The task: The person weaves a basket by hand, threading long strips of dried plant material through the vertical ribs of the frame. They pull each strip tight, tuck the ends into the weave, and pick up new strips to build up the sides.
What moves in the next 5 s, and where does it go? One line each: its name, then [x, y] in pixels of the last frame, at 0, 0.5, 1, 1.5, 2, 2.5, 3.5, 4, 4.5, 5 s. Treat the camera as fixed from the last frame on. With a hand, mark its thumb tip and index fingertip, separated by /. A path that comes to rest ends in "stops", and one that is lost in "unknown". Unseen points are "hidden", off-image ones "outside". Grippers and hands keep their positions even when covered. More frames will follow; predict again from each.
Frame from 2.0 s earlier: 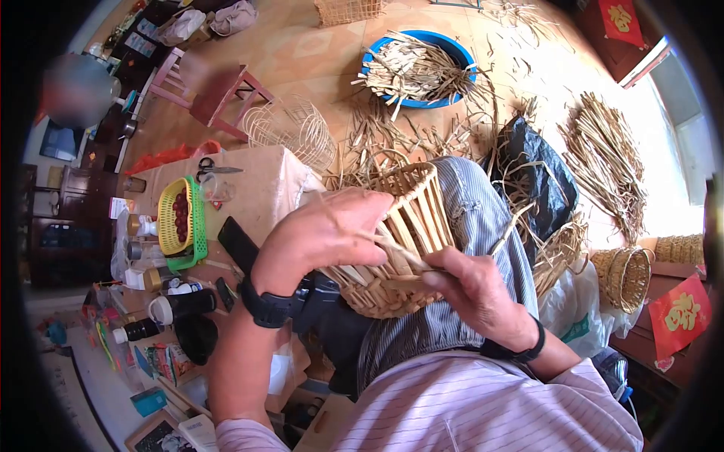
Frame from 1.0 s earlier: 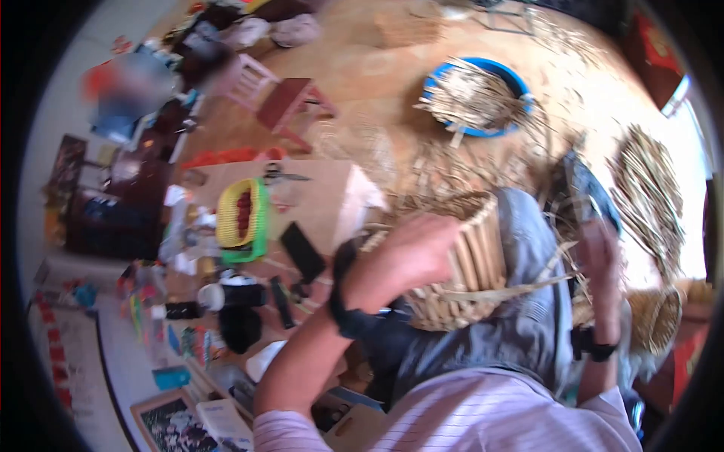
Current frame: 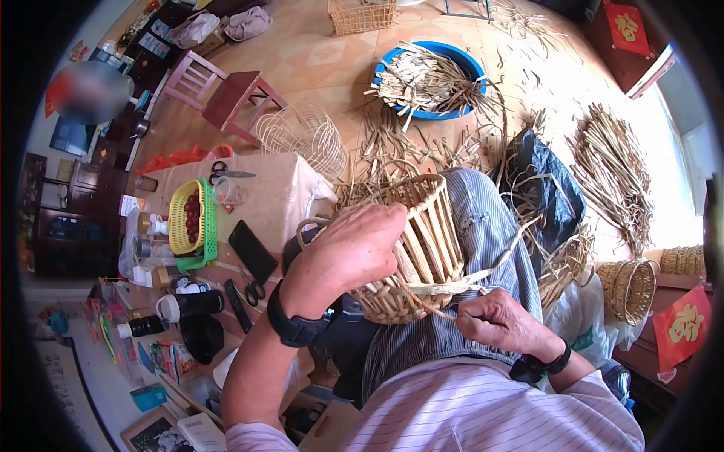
long dried plant strip: [432, 311] [413, 287] [401, 277] [428, 320] [439, 327] [432, 338] [398, 374] [469, 232] [410, 268] [460, 252]
left hand: [388, 247]/[384, 230] [390, 261]/[387, 234] [395, 276]/[405, 263] [392, 264]/[394, 247] [389, 277]/[389, 256] [382, 274]/[393, 256] [387, 273]/[410, 242] [361, 305]/[371, 299] [396, 317]/[386, 306] [393, 296]/[382, 290]
right hand: [460, 321]/[477, 334] [418, 294]/[430, 307] [405, 293]/[418, 289] [415, 275]/[431, 263] [415, 284]/[406, 260] [415, 284]/[408, 264] [446, 264]/[446, 261] [527, 198]/[516, 180] [440, 270]/[451, 262] [504, 235]/[512, 230]

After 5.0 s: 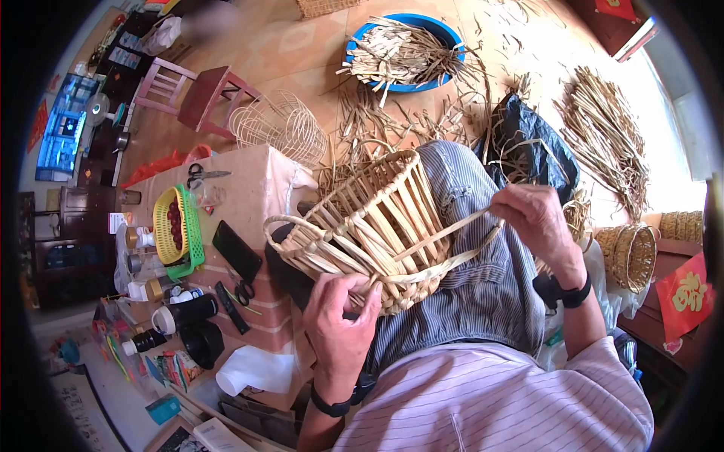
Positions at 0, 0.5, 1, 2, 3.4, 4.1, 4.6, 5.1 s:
long dried plant strip: [443, 233] [438, 231] [493, 218] stops
long dried plant strip: [452, 262] [452, 262] [451, 263] [399, 251] [420, 273] [409, 283] [413, 285] [411, 289]
left hand: [375, 287]/[361, 282] [330, 283]/[320, 276] [381, 246]/[359, 211] [366, 239]/[361, 211] [380, 244]/[382, 224] [394, 247]/[403, 230] [385, 248]/[370, 238] [385, 251]/[384, 225]
right hand: [492, 211]/[500, 205] [474, 217]/[483, 205] [467, 269]/[477, 262] [402, 264]/[399, 246] [405, 244]/[409, 231] [407, 255]/[415, 236] [401, 245]/[405, 237] [409, 247]/[400, 240]

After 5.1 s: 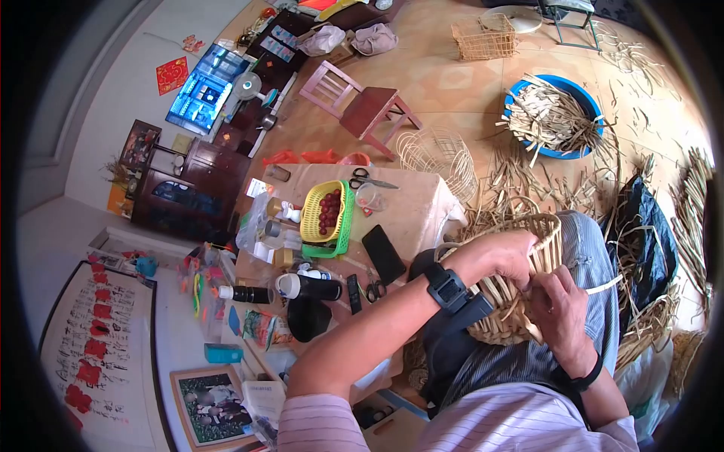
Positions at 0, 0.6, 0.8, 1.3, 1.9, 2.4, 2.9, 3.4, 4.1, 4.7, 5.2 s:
woven straw basket with handles: [509, 280] [509, 280] [510, 280] [502, 281] [504, 281] [503, 281] [506, 281] [494, 277] [501, 273] stops
long dried plant strip: [529, 325] [531, 332] [531, 332] [531, 323] [553, 291] [558, 280] [562, 274] [551, 285] [528, 308] [549, 288] [571, 281]
left hand: [520, 290]/[524, 270] [519, 297]/[525, 274] [523, 298]/[532, 273] [522, 298]/[526, 273] [528, 298]/[527, 275] [529, 297]/[531, 276] [534, 288]/[537, 244] [559, 302]/[547, 239] [531, 315]/[518, 303] [533, 294]/[522, 296] [529, 302]/[525, 296]
right hand: [539, 291]/[537, 282] [536, 300]/[539, 291] [535, 303]/[541, 295] [564, 309]/[566, 302] [572, 277]/[574, 281] [580, 244]/[584, 249] [584, 235]/[588, 241] [566, 276]/[570, 266] [549, 297]/[559, 287] [573, 283]/[579, 281] [596, 271]/[603, 270]

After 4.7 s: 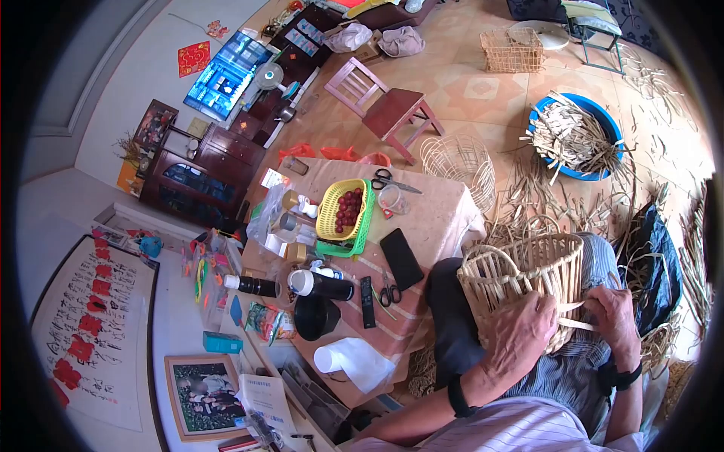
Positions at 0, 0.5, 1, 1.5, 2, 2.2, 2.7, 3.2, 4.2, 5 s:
woven straw basket with handles: [524, 288] [524, 287] [540, 290] [535, 290] [532, 292] stops
long dried plant strip: [577, 324] [577, 324] [577, 324] [577, 324] [577, 324] [577, 324] [607, 336] [569, 302] [565, 312] [562, 315]
long dried plant strip: [571, 306] [587, 303] [561, 312] [555, 313] [560, 305] [559, 308] [619, 322] stops
left hand: [554, 311]/[544, 312] [548, 319]/[545, 312] [554, 288]/[547, 261] [547, 297]/[543, 268] [547, 292]/[544, 270] [547, 293]/[546, 270] [543, 290]/[548, 275] [547, 292]/[547, 270] [544, 295]/[547, 278] [546, 298]/[547, 299]
right hand: [588, 303]/[594, 302] [610, 294]/[616, 292] [569, 309]/[577, 302] [561, 318]/[576, 313] [564, 307]/[574, 304] [563, 309]/[574, 300] [539, 348]/[541, 344] [562, 306]/[572, 304] [561, 314]/[573, 318] [563, 317]/[572, 317]

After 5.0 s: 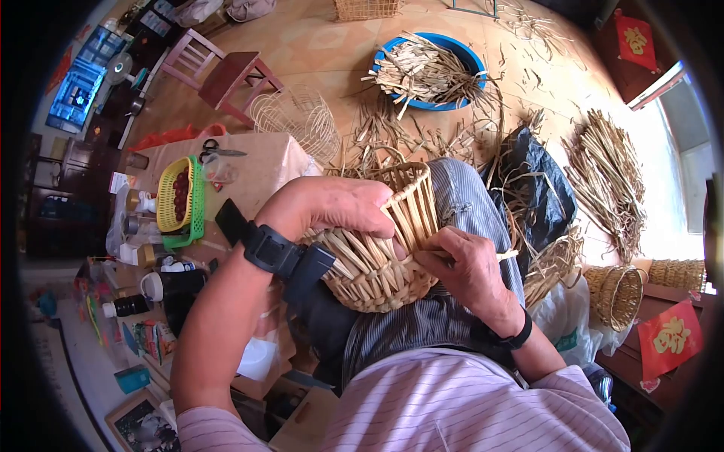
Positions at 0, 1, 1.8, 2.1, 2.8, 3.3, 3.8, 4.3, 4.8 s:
woven straw basket with handles: [373, 240] [367, 244] [367, 242] [366, 243] [367, 242] [363, 242] [384, 235] stops
long dried plant strip: [412, 258] hidden hidden hidden hidden hidden [398, 268] [421, 317] [419, 319]
left hand: [391, 240]/[397, 239] [387, 247]/[374, 231] [391, 240]/[386, 226] [396, 241]/[390, 228] [400, 241]/[395, 221] [398, 239]/[396, 222] [410, 233]/[403, 224] [405, 243]/[411, 223] [403, 244]/[408, 224]
right hand: [423, 256]/[436, 254] [404, 251]/[410, 244] [407, 251]/[411, 245] [416, 256]/[420, 252] [419, 262]/[423, 257] [419, 268]/[423, 264] [407, 328]/[414, 304] [413, 258]/[428, 246] [417, 249]/[425, 243]

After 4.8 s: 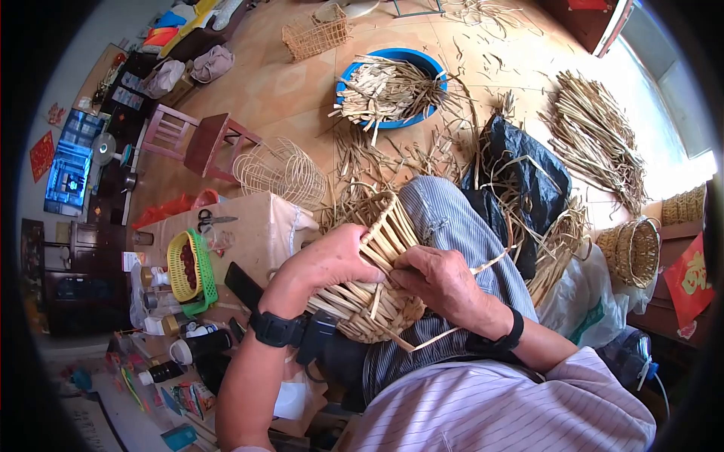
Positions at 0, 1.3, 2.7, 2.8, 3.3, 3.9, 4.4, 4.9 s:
long dried plant strip: [405, 345] [410, 342] [416, 293] [413, 305] [449, 258] [422, 267] [422, 267] [399, 287]
long dried plant strip: [490, 263] [490, 263] [490, 263] [490, 263] [490, 263] [411, 312] [489, 290] [505, 246]
left hand: [380, 278]/[385, 256] [392, 277]/[383, 243] [386, 283]/[385, 259] [385, 285]/[385, 260] [385, 284]/[377, 266] [382, 289]/[387, 269] [384, 291]/[378, 269] [383, 286]/[381, 266]
right hand: [395, 280]/[402, 271] [424, 271]/[419, 265] [457, 260]/[462, 275] [455, 303]/[468, 307] [514, 214]/[505, 209] [428, 335]/[433, 326] [412, 308]/[414, 297] [422, 276]/[430, 267]

